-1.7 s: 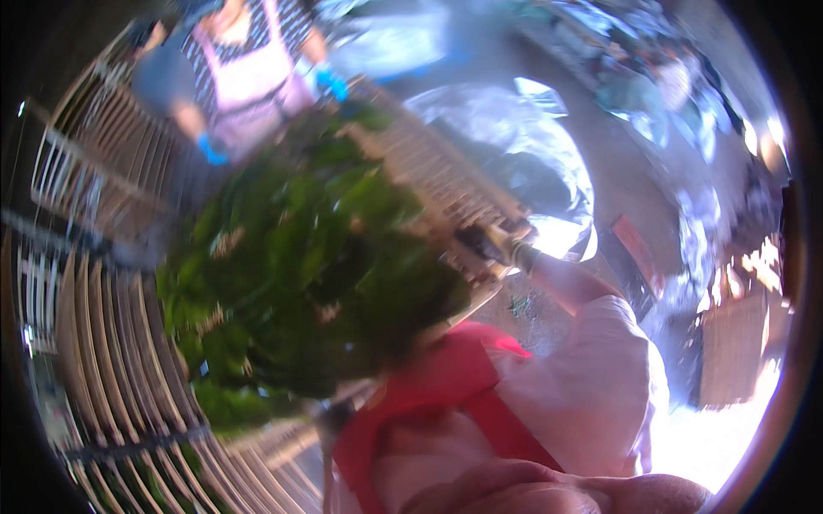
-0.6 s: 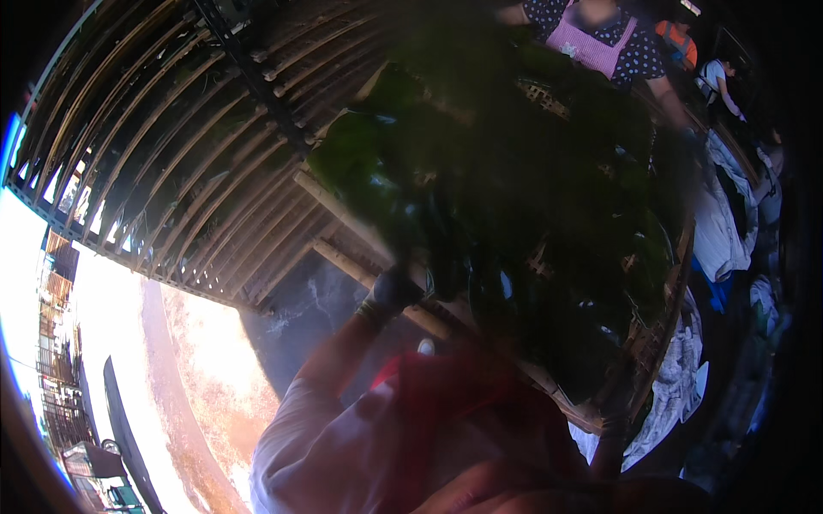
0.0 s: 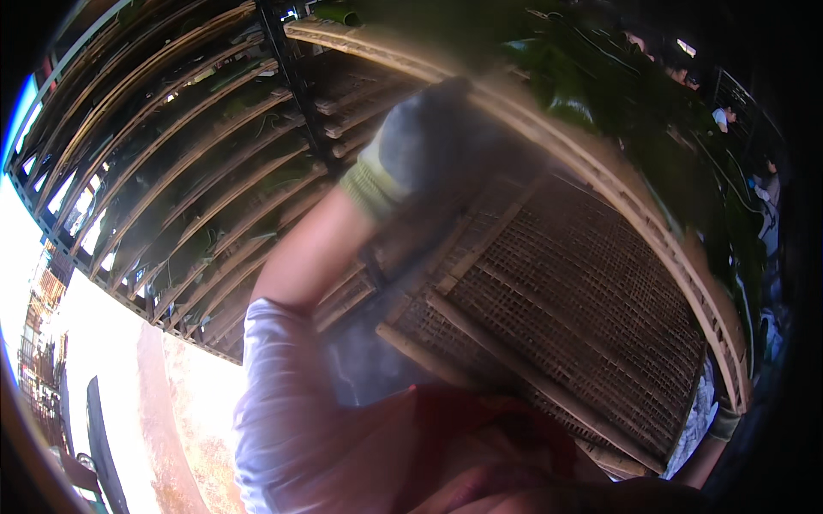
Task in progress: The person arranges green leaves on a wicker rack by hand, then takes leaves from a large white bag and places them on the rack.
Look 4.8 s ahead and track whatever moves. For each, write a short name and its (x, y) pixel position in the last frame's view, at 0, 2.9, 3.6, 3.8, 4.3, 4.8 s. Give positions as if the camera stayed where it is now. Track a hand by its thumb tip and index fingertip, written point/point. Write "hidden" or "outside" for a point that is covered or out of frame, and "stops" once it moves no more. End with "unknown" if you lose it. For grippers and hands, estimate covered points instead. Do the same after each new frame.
large white woven bag: (694, 418) (694, 418) (694, 418) (694, 418) (694, 418) (669, 451)
left hand: (477, 129)/(476, 101) (365, 262)/(376, 257) (606, 502)/(601, 499) (661, 492)/(651, 488) (688, 418)/(685, 415) (637, 396)/(645, 391)
right hand: (726, 330)/(730, 315) (395, 246)/(396, 233) outside outside/(622, 512) (665, 501)/(664, 495) (672, 444)/(674, 438)

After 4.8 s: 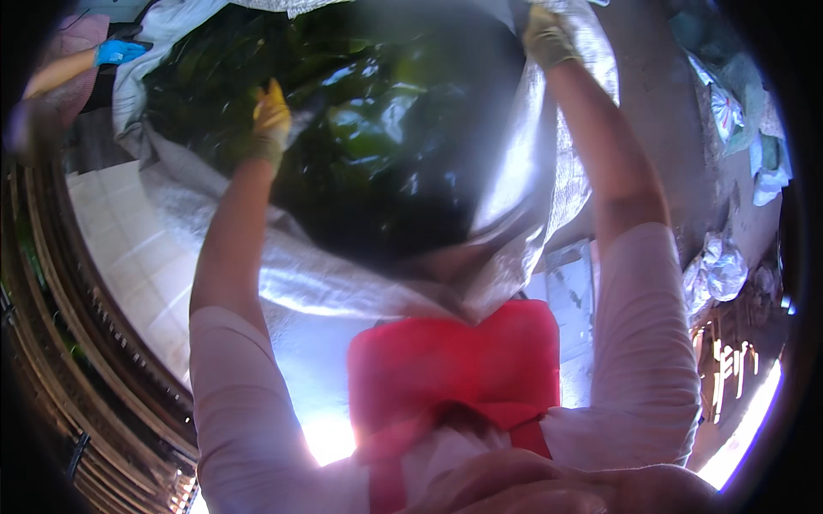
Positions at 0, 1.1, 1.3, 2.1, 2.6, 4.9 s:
large white woven bag: (373, 154) (188, 264) stops
bunch of green leaves: hidden (423, 186) (410, 210) (80, 284) (66, 348) hidden
left hand: (267, 104)/(268, 84) (349, 147)/(369, 136) (347, 162)/(368, 149) unknown
right hand: (462, 46)/(456, 31) (420, 105)/(407, 96) (379, 146)/(367, 130) unknown

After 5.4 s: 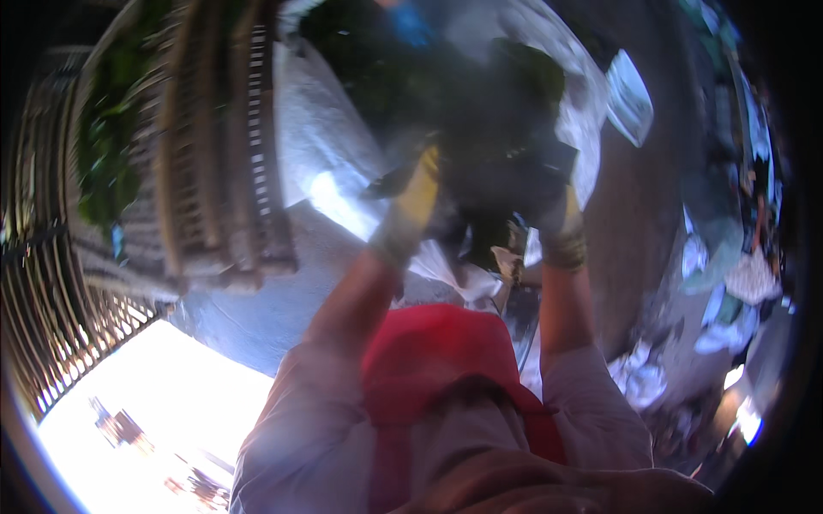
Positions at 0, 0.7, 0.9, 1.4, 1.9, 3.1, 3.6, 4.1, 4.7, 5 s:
bunch of green leaves: (489, 154) (219, 65) (266, 98) (121, 79) (117, 132) stops
glossy green leaf: hidden hidden hidden hidden (100, 169) (97, 188) (91, 205) (103, 189) stops
left hand: (476, 180)/(486, 138) (123, 202)/(129, 186) (173, 210)/(153, 193) (155, 236)/(141, 208) (67, 244)/(68, 230) (70, 224)/(75, 210) (68, 224)/(70, 214) (80, 235)/(83, 223) (72, 224)/(78, 216) (80, 229)/(87, 221)
right hand: (531, 167)/(516, 141) (145, 87)/(153, 87) (200, 160)/(207, 140) (113, 141)/(114, 128) (79, 237)/(78, 229) (71, 237)/(69, 223) (52, 215)/(56, 208) (76, 176)/(74, 161) (130, 160)/(136, 131) (139, 136)/(143, 111)

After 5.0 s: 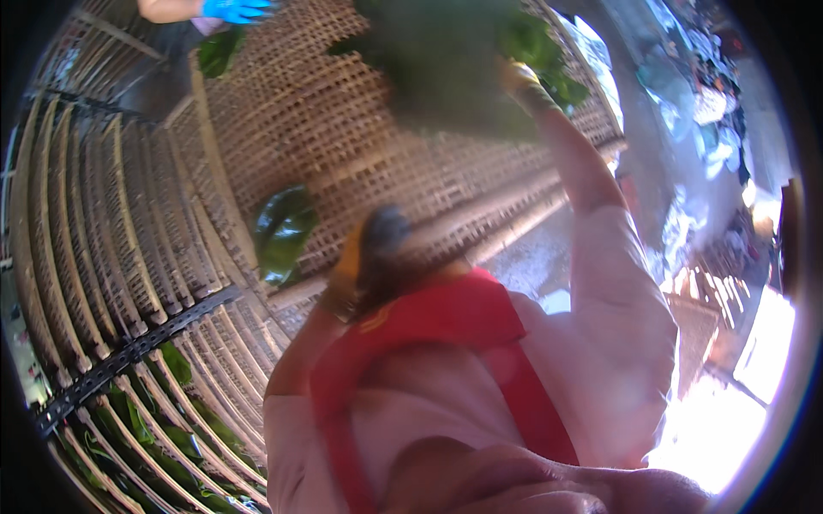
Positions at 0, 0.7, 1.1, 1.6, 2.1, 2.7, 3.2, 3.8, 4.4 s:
broad green leaf: hidden (370, 184) (332, 206) (290, 209) (248, 186) (246, 169) stops
broad green leaf: hidden hidden hidden hidden hidden (439, 92) (389, 108) (335, 196) (342, 247)
left hand: (391, 230)/(396, 216) (341, 223)/(357, 204) (310, 233)/(305, 220) (281, 245)/(270, 221) (269, 212)/(258, 196) (303, 214)/(316, 193) (334, 163)/(331, 139) (283, 204)/(307, 188) (296, 230)/(286, 194)
right hand: (495, 83)/(495, 63) (401, 229)/(385, 207) (335, 200)/(309, 189) (302, 168)/(273, 157) (239, 121)/(230, 116) (462, 79)/(460, 56) (431, 92)/(414, 71) (347, 140)/(339, 133) (369, 203)/(340, 189)

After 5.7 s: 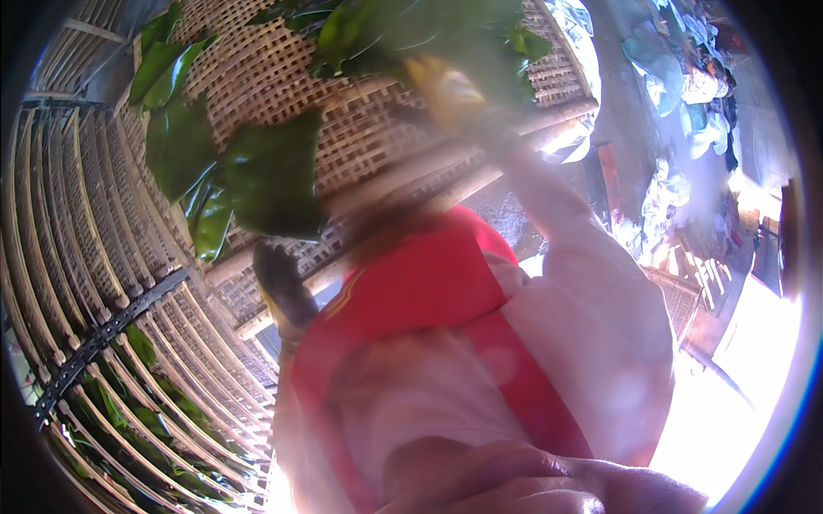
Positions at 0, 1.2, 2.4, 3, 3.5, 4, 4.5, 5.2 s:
large green leaf: hidden (384, 8) (165, 107) (140, 102) (204, 138) (249, 85) stops
left hand: (283, 260)/(268, 241) (363, 128)/(338, 85) (75, 114)/(122, 50) (58, 122)/(80, 77) (123, 144)/(151, 87) (181, 105)/(192, 98) (258, 117)/(257, 98) (365, 103)/(382, 92)
right hand: (404, 96)/(402, 65) (447, 39)/(440, 26) (416, 7)/outside (443, 14)/outside (264, 97)/(242, 86) (297, 37)/(299, 22) (478, 49)/(473, 36) (424, 124)/(420, 73)

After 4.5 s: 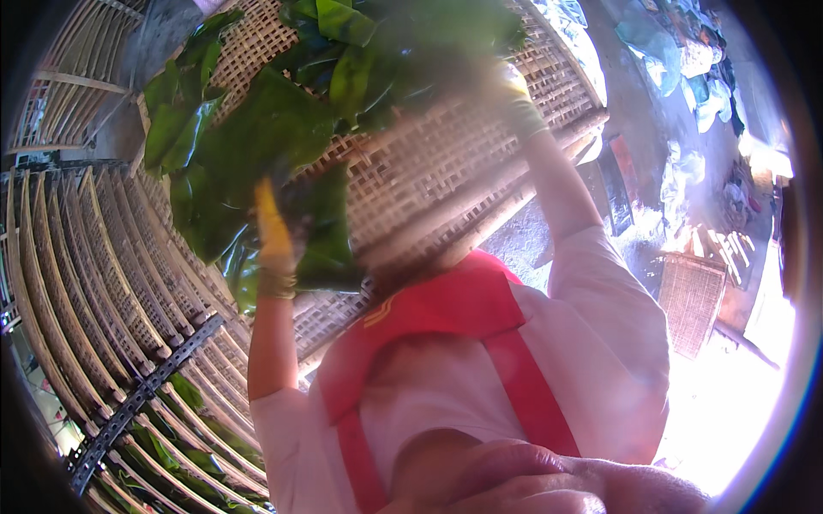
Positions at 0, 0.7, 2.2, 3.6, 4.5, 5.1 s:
green leaf: hidden (407, 216) (393, 184) stops
rounded green leaf: hidden hidden (493, 15) (484, 123) (480, 129) (480, 129)
dark green leaf: hidden hidden hidden hidden (352, 110) (318, 148)
left hand: (285, 181)/(280, 160) (389, 160)/(402, 144) (450, 102)/(439, 86) (428, 145)/(419, 131) (318, 119)/(307, 96) (287, 212)/(279, 190)
right hand: (486, 77)/(479, 63) (449, 180)/(438, 127) (503, 6)/outside (496, 82)/(475, 58) (438, 42)/(400, 21) outside

